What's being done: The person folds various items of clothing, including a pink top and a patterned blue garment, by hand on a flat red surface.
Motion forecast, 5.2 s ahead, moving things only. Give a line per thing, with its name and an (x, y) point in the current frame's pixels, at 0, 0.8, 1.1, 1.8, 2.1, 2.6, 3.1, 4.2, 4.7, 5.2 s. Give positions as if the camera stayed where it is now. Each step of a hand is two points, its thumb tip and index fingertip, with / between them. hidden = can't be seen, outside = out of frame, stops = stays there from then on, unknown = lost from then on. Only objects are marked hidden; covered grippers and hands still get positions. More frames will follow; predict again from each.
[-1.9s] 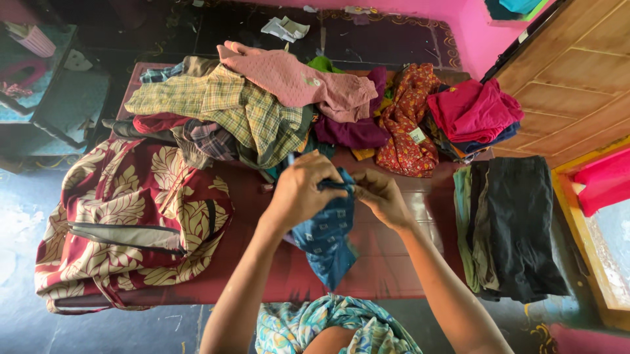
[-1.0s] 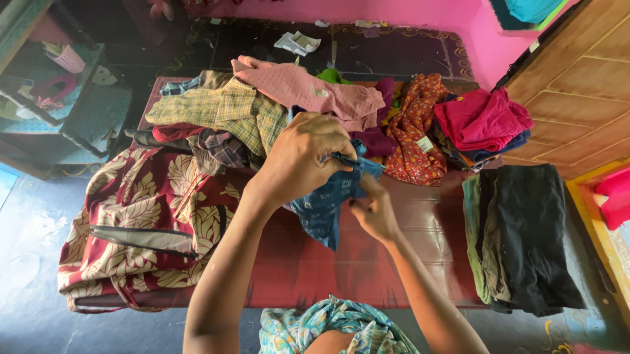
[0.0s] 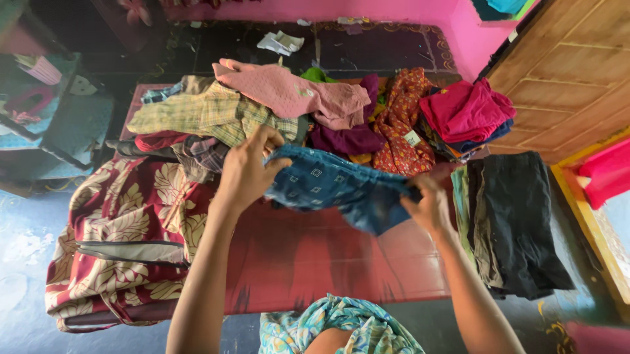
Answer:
blue patterned blouse: (340, 187) (353, 233) (354, 233) (363, 233) (365, 228) (354, 232) (363, 229) (355, 232) (380, 226) (370, 225)
left hand: (290, 160)/(283, 139) (334, 232)/(327, 216) (331, 234)/(318, 212) (354, 243)/(351, 221) (372, 240)/(367, 214) (319, 228)/(306, 206) (328, 229)/(314, 204) (313, 226)/(284, 220) (337, 180)/(328, 174) (382, 238)/(383, 234)
right hand: (403, 196)/(409, 183) (378, 243)/(373, 222) (410, 227)/(424, 213) (397, 234)/(402, 222) (380, 233)/(390, 213) (393, 230)/(407, 212) (334, 232)/(336, 211) (409, 256)/(429, 241) (422, 281)/(422, 275) (405, 280)/(400, 274)

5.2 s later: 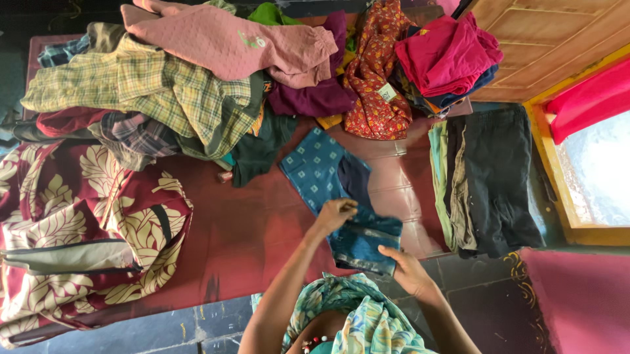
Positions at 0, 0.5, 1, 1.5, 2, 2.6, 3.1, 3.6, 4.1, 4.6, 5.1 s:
blue patterned blouse: (343, 197) (309, 191) (307, 182) (313, 182) (326, 191) (325, 198) (393, 112) (470, 25) (468, 34) (462, 31) (450, 39)
left hand: (355, 210)/(356, 204) (304, 204)/(307, 203) (305, 202)/(290, 184) (310, 198)/(301, 174) (313, 192)/(287, 183) (303, 202)/(297, 200) (352, 134)/(347, 130) (421, 50)/(407, 54) (449, 51)/(444, 32) (443, 74)/(435, 45) (434, 74)/(426, 52)
right hand: (380, 254)/(375, 247) (333, 157)/(321, 168) (313, 199)/(314, 179) (319, 212)/(329, 187) (360, 186)/(388, 168) (352, 203)/(359, 202) (413, 130)/(422, 115) (480, 45)/(494, 36) (448, 41)/(452, 24) (432, 66)/(444, 41) (425, 63)/(436, 39)

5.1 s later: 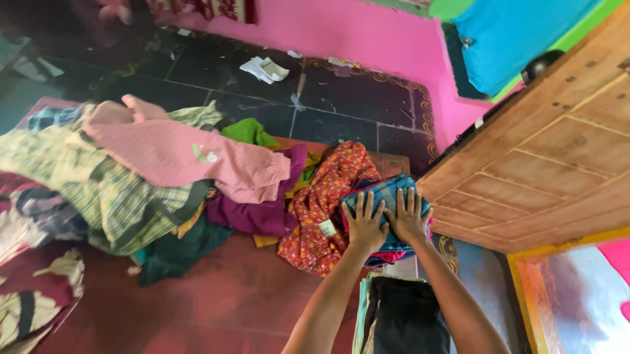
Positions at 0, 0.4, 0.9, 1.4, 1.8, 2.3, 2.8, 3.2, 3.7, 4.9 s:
blue patterned blouse: (388, 206) (376, 215) stops
pink quilted pants: (187, 155) (187, 155) (176, 167) (191, 158) (133, 181) outside outside outside outside outside
left hand: (387, 225)/(382, 201) (371, 221)/(360, 201) (278, 198)/(275, 186) (270, 194)/(272, 182) (259, 205)/(255, 169) (125, 353)/(152, 326) outside outside outside (113, 337)/(113, 336)
right hand: (385, 209)/(401, 188) (384, 207)/(396, 184) (293, 195)/(293, 187) (280, 187)/(283, 191) (281, 194)/(287, 174) outside/(217, 323) outside outside outside/(185, 341) (487, 266)/(486, 266)

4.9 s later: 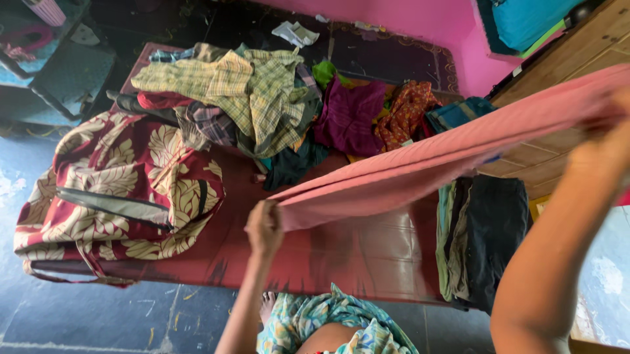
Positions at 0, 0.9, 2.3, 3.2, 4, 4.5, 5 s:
pink quilted pants: (423, 165) (324, 231) (327, 230) (320, 233) (316, 234) (310, 234) (353, 224)
left hand: (276, 207)/(277, 206) (220, 243)/(202, 246) (227, 245)/(211, 255) (317, 244)/(307, 219) (206, 249)/(183, 245) (204, 246)/(191, 260) (342, 242)/(335, 226)
right hand: (592, 111)/(590, 113) (351, 219)/(354, 204) (320, 255)/(310, 242) (327, 237)/(338, 215) (379, 229)/(395, 212) (369, 227)/(377, 213) (372, 218)/(366, 218)

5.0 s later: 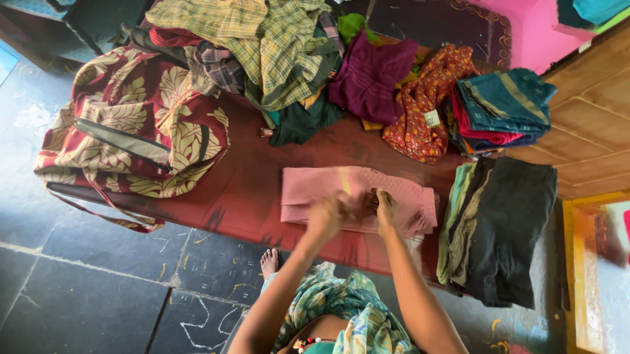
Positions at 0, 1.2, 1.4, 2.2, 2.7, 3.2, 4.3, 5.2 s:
pink quilted pants: (356, 195) (358, 198) (355, 199) (354, 197) (348, 195) (339, 191) (354, 202) (350, 200)
left hand: (340, 210)/(336, 194) (279, 190)/(277, 187) (279, 180)/(276, 176) (294, 161)/(291, 156) (285, 167)/(278, 179) (280, 162)/(275, 151) (329, 229)/(326, 210) (305, 162)/(302, 162)
right hand: (378, 192)/(372, 191) (335, 213)/(335, 207) (297, 229)/(293, 219) (291, 216)/(290, 216) (292, 210)/(285, 185) (351, 194)/(361, 192) (402, 215)/(413, 216) (282, 212)/(285, 201)

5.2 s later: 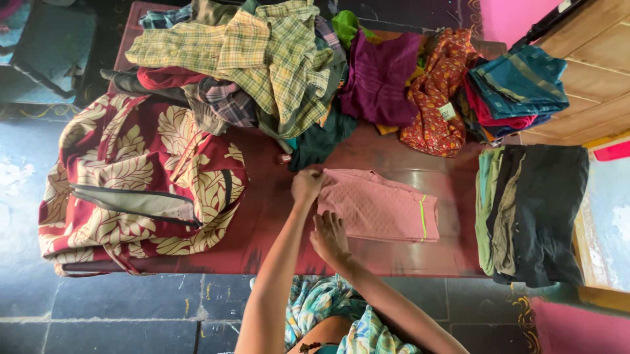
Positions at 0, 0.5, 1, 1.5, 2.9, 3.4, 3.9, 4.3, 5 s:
pink quilted pants: (378, 206) (374, 201) (374, 204) (373, 201) (392, 170) (371, 196) (368, 198) (366, 205) (395, 205)
left hand: (324, 174)/(319, 174) (322, 168)/(310, 168) (321, 165)/(315, 165) (349, 200)/(344, 185) (337, 147)/(344, 142) (318, 211)/(325, 200) (359, 190)/(360, 168) (348, 190)/(337, 168) (363, 205)/(363, 199)
right hand: (315, 233)/(316, 221) (319, 227)/(318, 224) (319, 235)/(319, 232) (348, 212)/(351, 189) (433, 184)/(444, 172) (414, 232)/(416, 215) (363, 191)/(374, 175) (396, 202)/(415, 189) (369, 191)/(370, 191)

